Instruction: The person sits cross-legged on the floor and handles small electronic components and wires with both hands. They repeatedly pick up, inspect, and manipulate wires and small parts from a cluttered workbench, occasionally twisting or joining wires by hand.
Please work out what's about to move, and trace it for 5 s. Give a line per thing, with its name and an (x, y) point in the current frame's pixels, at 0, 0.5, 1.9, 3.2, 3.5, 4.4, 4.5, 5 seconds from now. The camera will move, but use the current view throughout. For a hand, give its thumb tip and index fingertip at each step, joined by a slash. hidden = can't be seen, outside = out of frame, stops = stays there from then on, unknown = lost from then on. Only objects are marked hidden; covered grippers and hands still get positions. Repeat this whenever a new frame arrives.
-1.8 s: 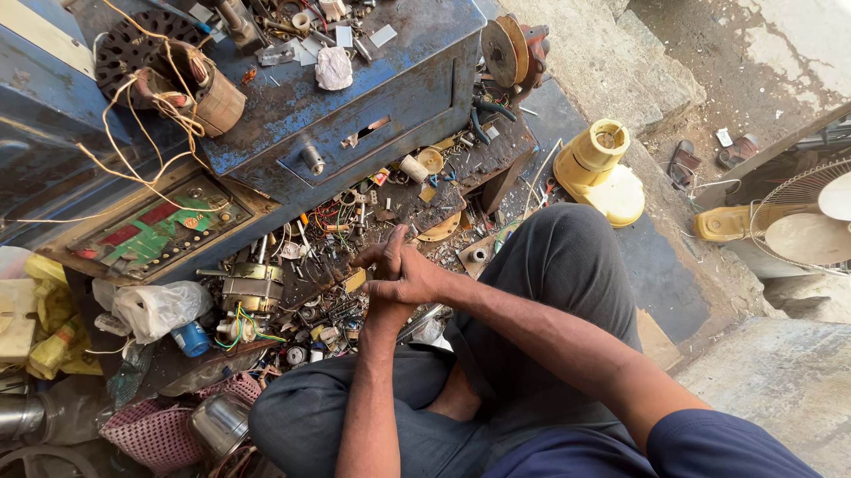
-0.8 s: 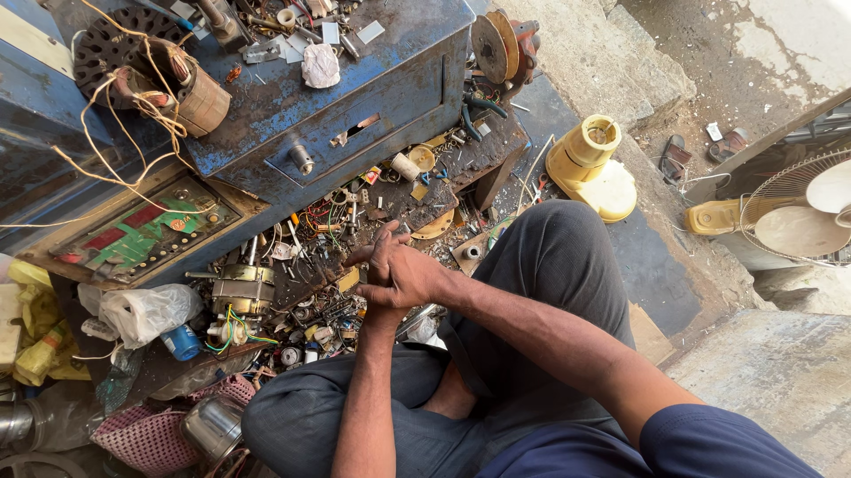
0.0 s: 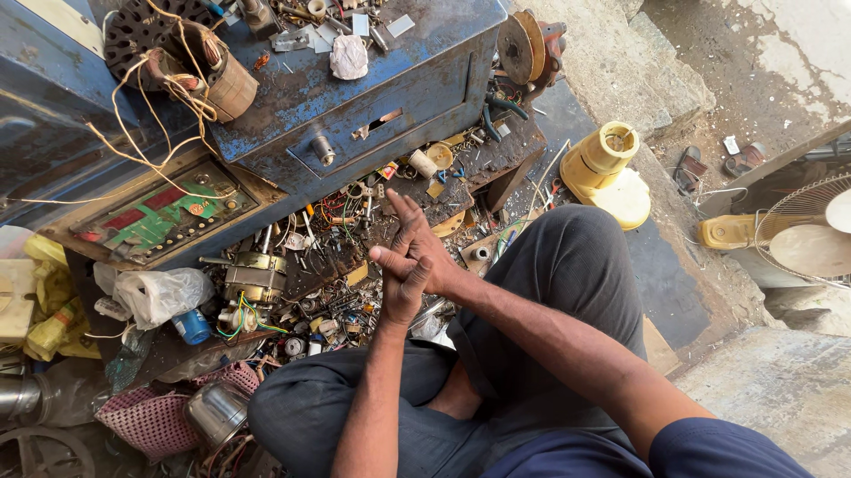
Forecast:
left hand: (427, 263)/(417, 222) (433, 262)/(435, 246) (356, 252)/(363, 211) (378, 236)/(391, 221) (367, 238)/(382, 222) (361, 243)/(385, 219) (366, 241)/(389, 223) (382, 245)/(361, 215)
right hand: (377, 256)/(392, 196) (391, 233)/(401, 186) (382, 238)/(415, 178) (367, 290)/(365, 229) (364, 292)/(363, 227) (371, 307)/(357, 250) (370, 303)/(354, 251) (367, 298)/(359, 232)

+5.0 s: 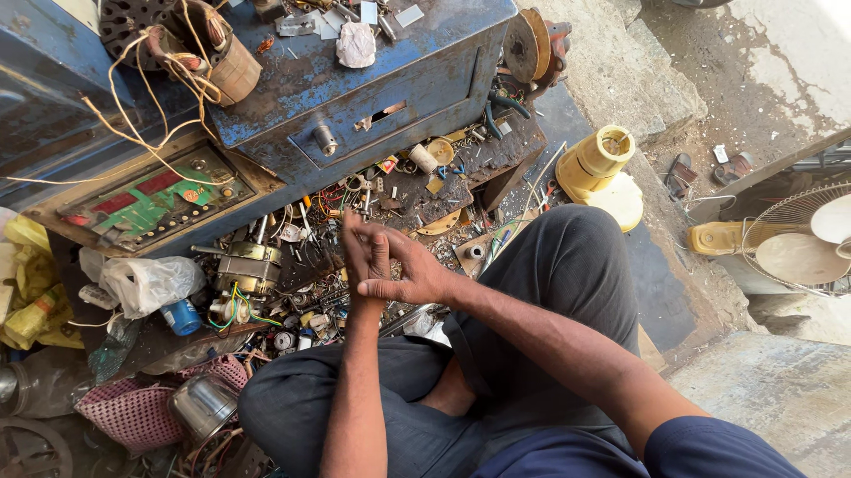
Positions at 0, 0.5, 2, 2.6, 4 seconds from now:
left hand: (381, 240)/(359, 209) (387, 251)/(408, 241) (399, 239)/(412, 231) (398, 237)/(412, 230) (391, 241)/(401, 222)
right hand: (366, 293)/(358, 227) (376, 318)/(343, 267) (383, 311)/(357, 240) (372, 294)/(361, 240) (389, 293)/(356, 240)

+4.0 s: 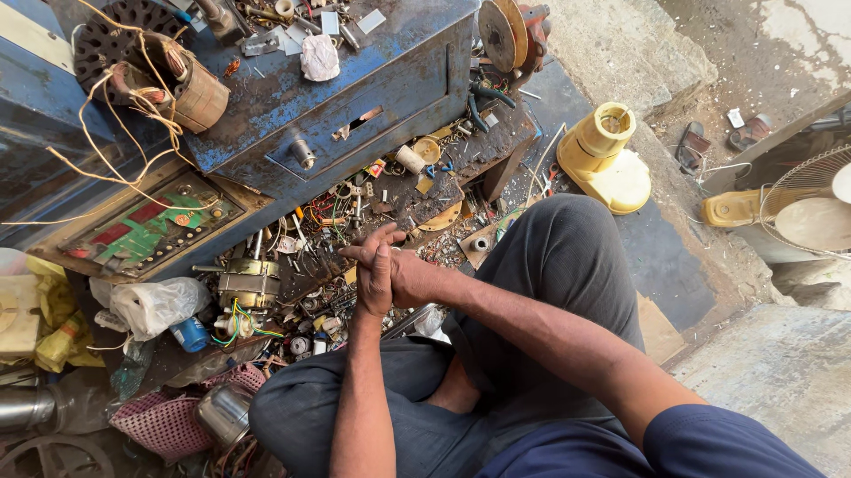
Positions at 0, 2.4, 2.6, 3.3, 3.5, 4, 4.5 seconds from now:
white cylindrical capacitor with wire leads: (410, 159) (397, 171) (377, 226) (391, 230) (381, 243) (376, 237) (372, 231)
left hand: (381, 246)/(393, 225) (350, 226)/(333, 210) (361, 230)/(350, 217) (361, 237)/(353, 218) (356, 234)/(351, 221) (355, 229)/(349, 222) (353, 231)/(329, 216)
right hand: (384, 297)/(346, 247) (380, 201)/(374, 187) (374, 250)/(364, 227) (361, 221)/(363, 219) (363, 224)/(370, 219) (362, 240)/(360, 240) (362, 230)/(361, 231)

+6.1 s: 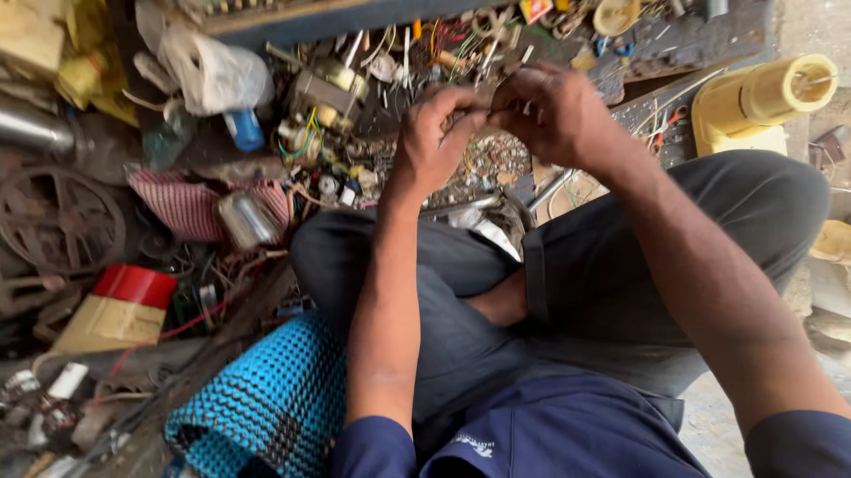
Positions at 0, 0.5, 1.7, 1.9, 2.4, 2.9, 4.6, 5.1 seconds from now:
white cylindrical capacitor with wire leads: hidden hidden (461, 125) (460, 130) (443, 115) hidden (441, 107) (435, 107)
left hand: (476, 118)/(476, 104) (480, 107)/(478, 104) (464, 95)/(464, 93) (469, 95)/(468, 96) (477, 95)/(473, 92) (471, 100)/(467, 97) (431, 80)/(430, 73) (421, 78)/(419, 71)
right hand: (499, 122)/(503, 109) (491, 115)/(496, 102) (504, 93)/(496, 82) (490, 98)/(482, 91) (491, 87)/(502, 94) (491, 86)/(503, 91) unknown

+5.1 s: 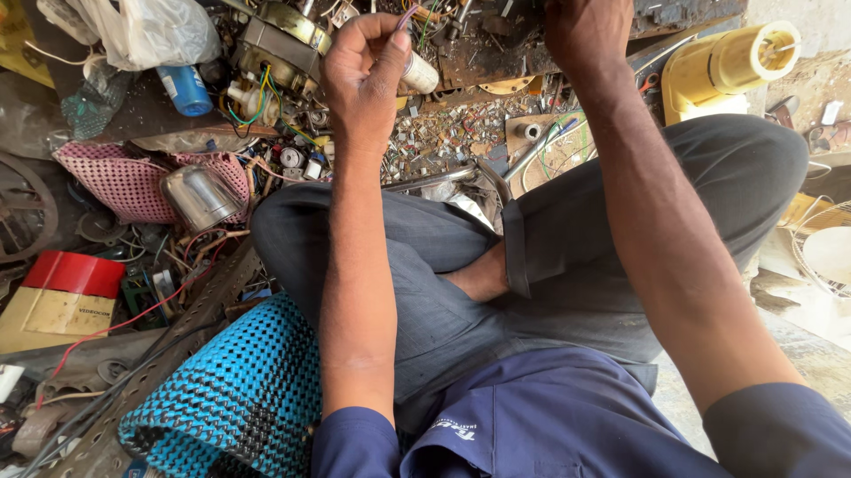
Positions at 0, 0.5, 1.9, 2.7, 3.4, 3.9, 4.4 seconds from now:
left hand: (404, 39)/(401, 31) (406, 40)/(403, 32) (397, 36)/(395, 30) (395, 37)/(393, 30) (394, 34)/(392, 27) (397, 42)/(398, 34) (392, 52)/(389, 41)
right hand: outside/(555, 0) (549, 29)/(543, 24) outside (542, 23)/(535, 28) unknown

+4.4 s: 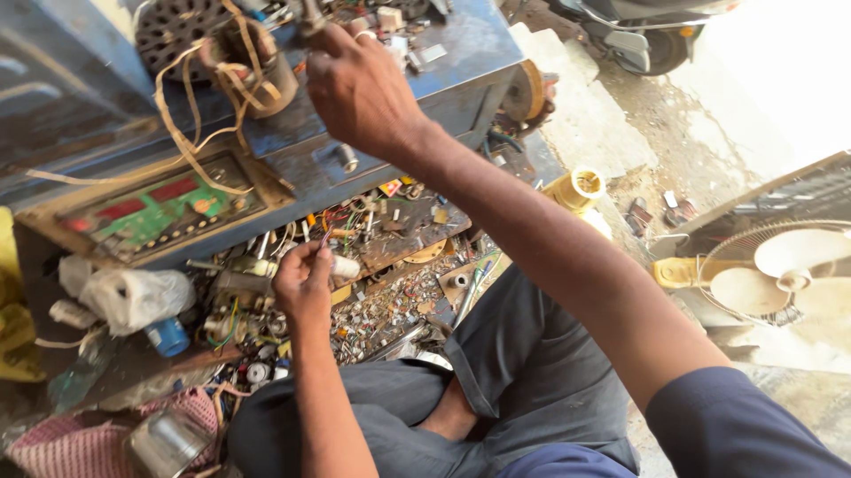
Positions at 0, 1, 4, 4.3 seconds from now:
white cylindrical capacitor with wire leads: (344, 267) (402, 272) (356, 267) (357, 268)
left hand: (325, 252)/(320, 246) (381, 264)/(380, 255) (329, 256)/(325, 253) (330, 256)/(328, 252)
right hand: (323, 75)/(323, 71) (399, 256)/(405, 245) (439, 169)/(439, 165) (413, 189)/(415, 191)

